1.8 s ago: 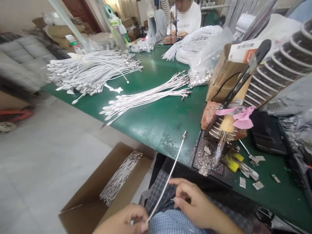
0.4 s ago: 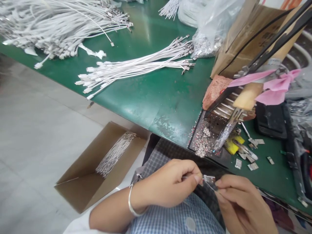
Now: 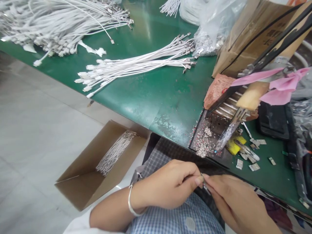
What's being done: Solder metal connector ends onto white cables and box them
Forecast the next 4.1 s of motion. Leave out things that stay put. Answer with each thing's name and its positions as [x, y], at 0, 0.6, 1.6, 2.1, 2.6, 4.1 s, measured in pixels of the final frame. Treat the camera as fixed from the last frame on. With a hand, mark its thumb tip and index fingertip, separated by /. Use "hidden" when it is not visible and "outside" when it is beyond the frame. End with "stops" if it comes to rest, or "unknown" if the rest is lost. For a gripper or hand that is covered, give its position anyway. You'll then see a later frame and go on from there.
white cable with metal connector: [202, 182] [188, 178] [157, 174] [158, 170] [159, 168] [158, 161]
thin solder wire: [214, 182] [215, 174] hidden hidden hidden [216, 161]
left hand: [201, 178]/[197, 189] [202, 179]/[199, 187] [204, 181]/[207, 186] [206, 185]/[208, 196] [204, 182]/[204, 192] [205, 153]/[202, 166]
right hand: [215, 188]/[205, 178] [220, 183]/[215, 182] [215, 177]/[215, 190] [218, 178]/[214, 184] [215, 179]/[212, 186] [218, 166]/[219, 170]

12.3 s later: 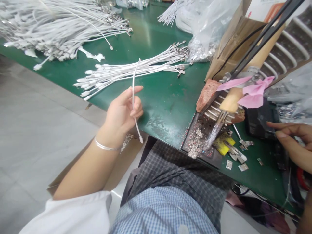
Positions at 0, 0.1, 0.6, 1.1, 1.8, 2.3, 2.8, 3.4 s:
white cable with metal connector: [133, 98] [132, 97] [130, 109] [132, 112] [126, 99] [126, 98] [128, 101] [129, 115]
thin solder wire: hidden [270, 131] [257, 127] [275, 128] [278, 129] [272, 129] [267, 130] [258, 126]
left hand: [133, 86]/[141, 89] [131, 87]/[141, 86] [133, 90]/[144, 86] [135, 94]/[145, 91] [131, 92]/[140, 101] [127, 90]/[139, 93] [132, 94]/[141, 93] [131, 102]/[138, 98]

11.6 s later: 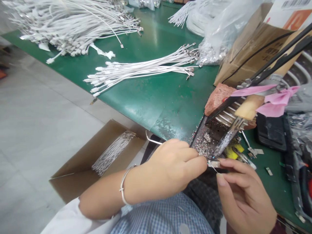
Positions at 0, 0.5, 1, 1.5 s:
white cable with metal connector: [158, 143] [155, 152] [150, 166] [150, 172]
thin solder wire: [215, 170] [215, 184] [208, 189] [206, 183]
left hand: [200, 162]/[197, 169] [192, 171]/[197, 178] [194, 185]/[194, 188] [192, 191]/[190, 199]
right hand: [219, 176]/[219, 181] [218, 189]/[217, 193] [213, 196]/[213, 200] [212, 191]/[211, 195]

